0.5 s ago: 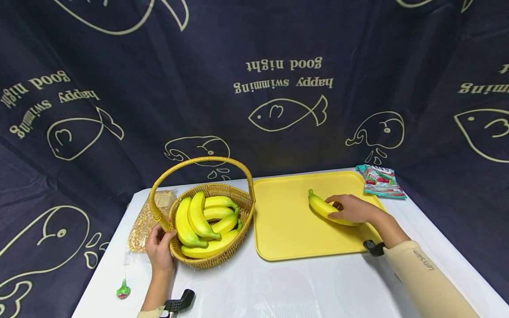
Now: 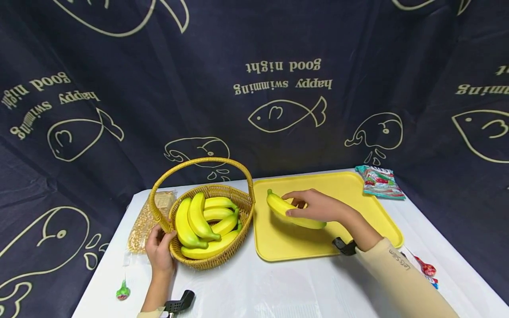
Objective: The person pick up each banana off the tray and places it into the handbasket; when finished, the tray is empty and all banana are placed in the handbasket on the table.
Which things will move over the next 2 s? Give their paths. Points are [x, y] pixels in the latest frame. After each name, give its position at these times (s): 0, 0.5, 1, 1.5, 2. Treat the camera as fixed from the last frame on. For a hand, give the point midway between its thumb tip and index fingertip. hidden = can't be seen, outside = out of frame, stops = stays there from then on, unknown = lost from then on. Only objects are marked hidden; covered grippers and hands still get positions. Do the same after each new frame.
yellow banana: [293, 215] [265, 229] [234, 211] [220, 209] [214, 215]
right hand: [285, 208] [253, 214] [222, 195] [210, 193] [208, 197]

